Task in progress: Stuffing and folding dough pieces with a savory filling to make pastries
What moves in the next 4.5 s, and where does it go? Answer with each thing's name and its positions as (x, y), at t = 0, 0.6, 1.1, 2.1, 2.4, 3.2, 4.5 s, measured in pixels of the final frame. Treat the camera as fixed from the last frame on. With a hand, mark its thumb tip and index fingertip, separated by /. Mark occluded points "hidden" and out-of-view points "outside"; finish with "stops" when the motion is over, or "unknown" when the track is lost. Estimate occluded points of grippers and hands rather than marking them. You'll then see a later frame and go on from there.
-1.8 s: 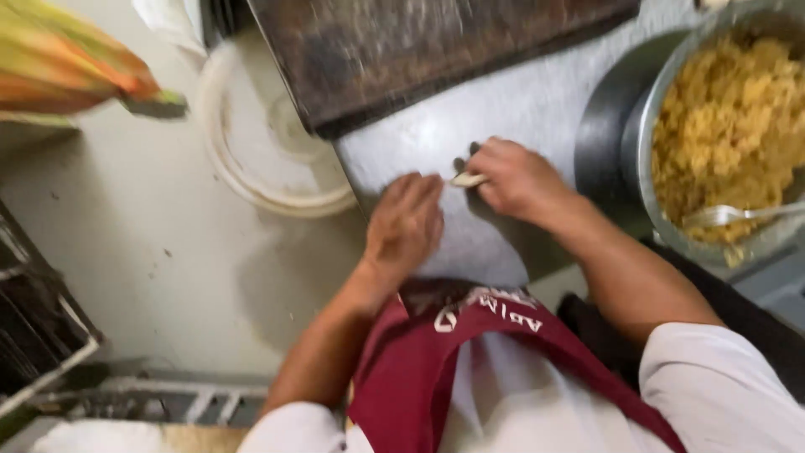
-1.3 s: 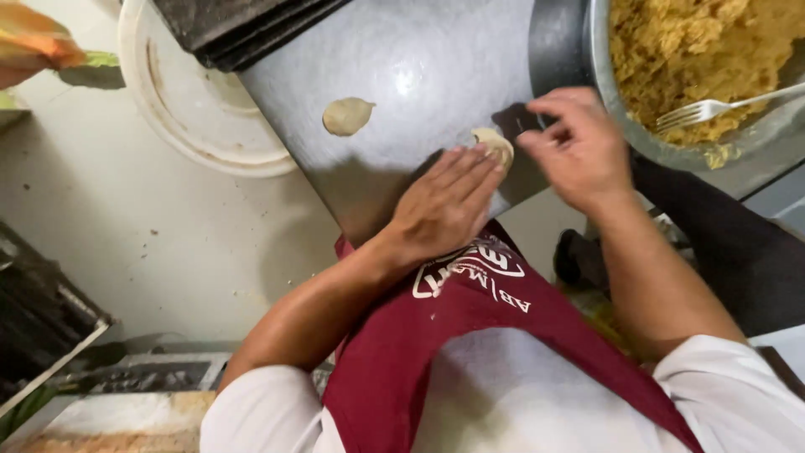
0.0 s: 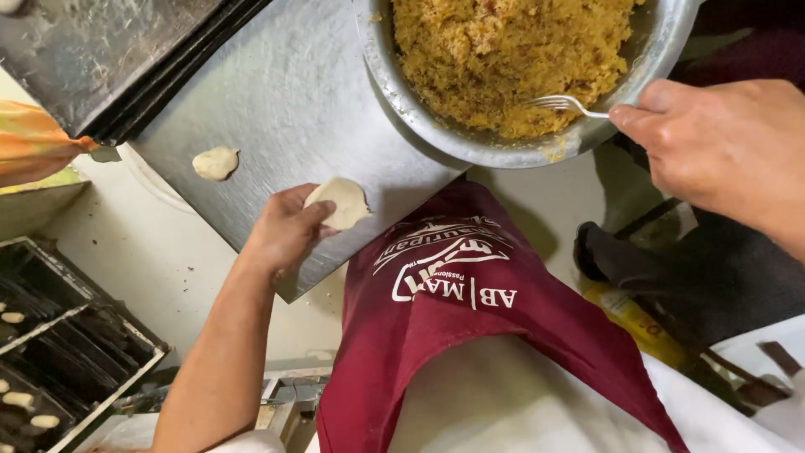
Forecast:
metal fork: (579, 107) (562, 94) (497, 120) (598, 60) (615, 53) stops
pale dough piece: (340, 203) (381, 154) (383, 127) (460, 103) (430, 141) (365, 158) hidden
left hand: (331, 205)/(341, 206) (367, 155)/(378, 147) (394, 122)/(395, 110) (504, 116)/(482, 65) (431, 184)/(430, 125) (329, 199)/(308, 142) (295, 211)/(231, 171)
right hand: (651, 146)/(629, 108) (621, 108)/(599, 93) (564, 121)/(549, 129) (652, 83)/(643, 50) (445, 112)/(440, 106) (328, 197)/(305, 173) (290, 157)/(269, 144)

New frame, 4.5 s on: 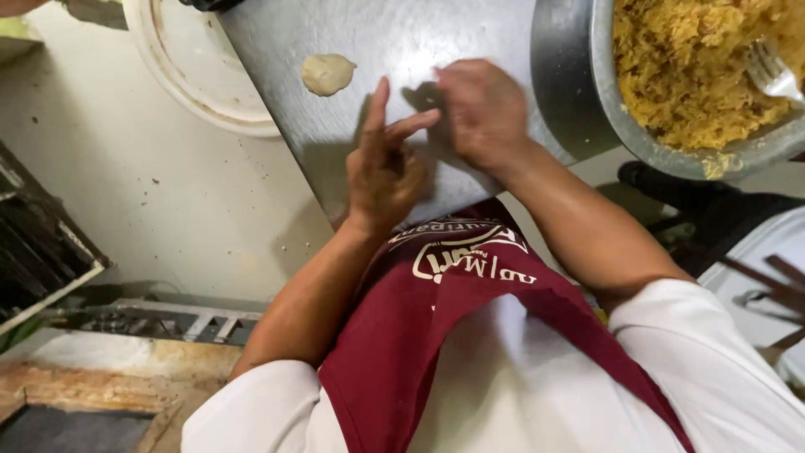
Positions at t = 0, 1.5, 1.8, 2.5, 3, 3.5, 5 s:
metal fork: (777, 78) (777, 78) (777, 78) (777, 78) (777, 78) (777, 78) (630, 114)
pale dough piece: (327, 73) (327, 73) (327, 73) (327, 73) (327, 73) (430, 111) (438, 149)
left hand: (413, 155)/(384, 89) (343, 155)/(361, 137) (350, 148)/(365, 133) (350, 146)/(365, 137) (350, 156)/(361, 143) (413, 166)/(424, 134) (452, 140)/(458, 140)
right hand: (453, 92)/(442, 70) outside outside outside outside (441, 122)/(433, 84) (687, 143)/(684, 168)

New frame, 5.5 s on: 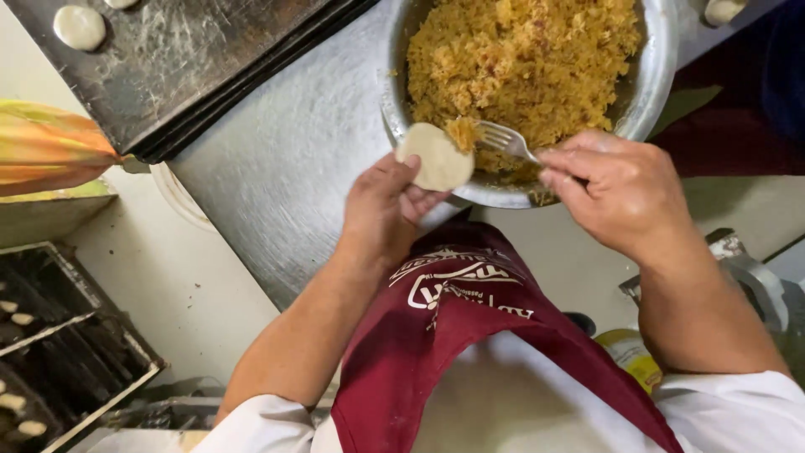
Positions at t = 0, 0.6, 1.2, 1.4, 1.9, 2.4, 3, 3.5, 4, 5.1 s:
metal fork: (518, 147) (528, 172) (553, 139) (559, 148) stops
pale dough piece: (435, 157) (387, 176) (436, 155) (411, 200) (343, 215) (339, 218) (330, 219) (206, 117) (129, 108) (129, 108)
left hand: (408, 161)/(418, 147) (385, 172)/(388, 161) (404, 154)/(428, 134) (391, 207)/(394, 173) (328, 228)/(320, 216) (337, 229)/(287, 202) (206, 265)/(164, 247) (161, 256)/(135, 241) (208, 161)/(215, 153) outside
right hand: (547, 166)/(540, 156) (567, 173)/(550, 167) (566, 145)/(559, 116) (414, 169)/(407, 162) (340, 216)/(332, 211) (345, 214)/(302, 201) (262, 176)/(254, 175) (157, 131)/(141, 125) outside outside

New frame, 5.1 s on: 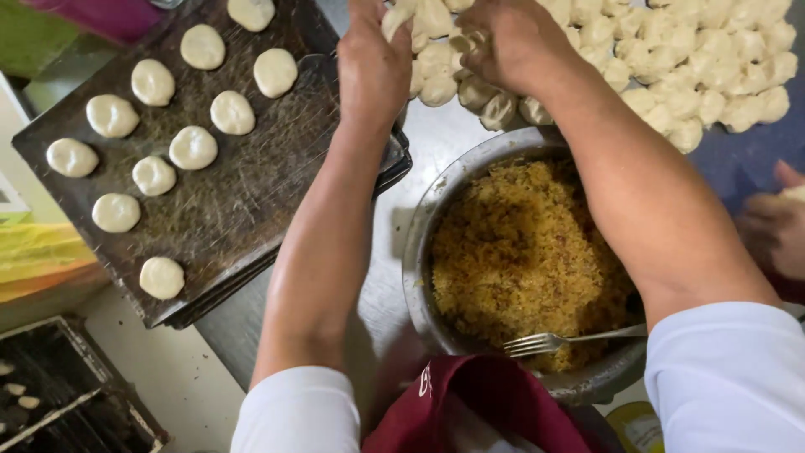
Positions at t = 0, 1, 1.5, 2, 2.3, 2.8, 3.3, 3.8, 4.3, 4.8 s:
metal fork: (566, 340) (566, 340) (566, 340) (566, 340) (566, 340) (552, 348) (554, 339) (517, 377) (513, 335) (512, 354)
pale dough piece: (468, 43) hidden hidden hidden (346, 412) (353, 409) (314, 411) (320, 419) (345, 407) (382, 393)
pale dough piece: (396, 21) (305, 394) (289, 390) stops
left hand: (407, 29)/(380, 13) (310, 413)/(297, 371) (302, 452)/(294, 444) (372, 433)/(354, 397) (343, 417)/(331, 393) (345, 419)/(337, 412) (307, 423)/(315, 401) (311, 416)/(322, 405) (335, 414)/(347, 390) (377, 405)/(376, 376)

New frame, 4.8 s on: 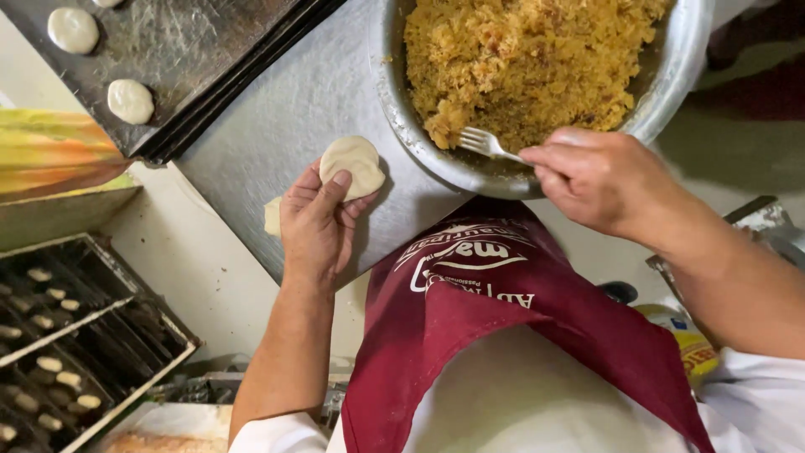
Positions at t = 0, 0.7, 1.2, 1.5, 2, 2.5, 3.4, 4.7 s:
metal fork: (497, 150) (521, 122) (565, 107) stops
pale dough piece: (352, 167) (439, 127) (361, 203) (332, 217) (380, 206) (378, 215) (244, 127) hidden
pale dough piece: (273, 215) (273, 215) (273, 215) (273, 215) (273, 215) (273, 215) (273, 215) (331, 205)
left hand: (346, 173)/(347, 154) (421, 133)/(431, 116) (329, 222)/(334, 188) (309, 268)/(295, 192) (366, 210)/(367, 212) (363, 219)/(352, 196) (160, 301)/(146, 292) (351, 247)/(339, 221)
right hand: (541, 173)/(526, 155) (579, 154)/(567, 141) (359, 202)/(362, 194) (325, 236)/(308, 220) (376, 216)/(358, 207) (366, 208)/(325, 189) (204, 146)/(192, 134) (324, 196)/(306, 188)

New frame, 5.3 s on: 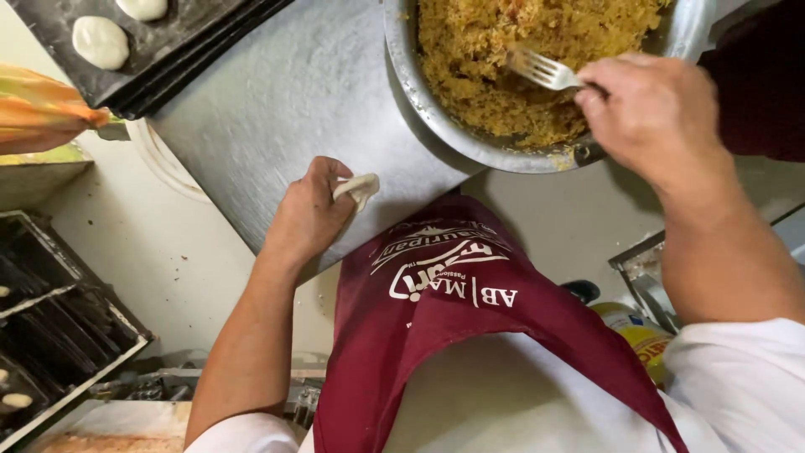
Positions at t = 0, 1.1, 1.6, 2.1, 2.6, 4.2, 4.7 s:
metal fork: (563, 78) (531, 67) (583, 71) stops
pale dough piece: (358, 189) (477, 68) (419, 130) (354, 179) (348, 171) outside outside
left hand: (346, 196)/(339, 176) (461, 45)/(475, 46) (402, 133)/(406, 95) (342, 189)/(333, 175) (338, 186)/(313, 157) (220, 160)/(211, 142) (272, 146)/(270, 130)
right hand: (580, 88)/(580, 83) (590, 73)/(575, 75) (436, 109)/(436, 101) (361, 174)/(353, 171) (362, 173)/(328, 146) outside outside

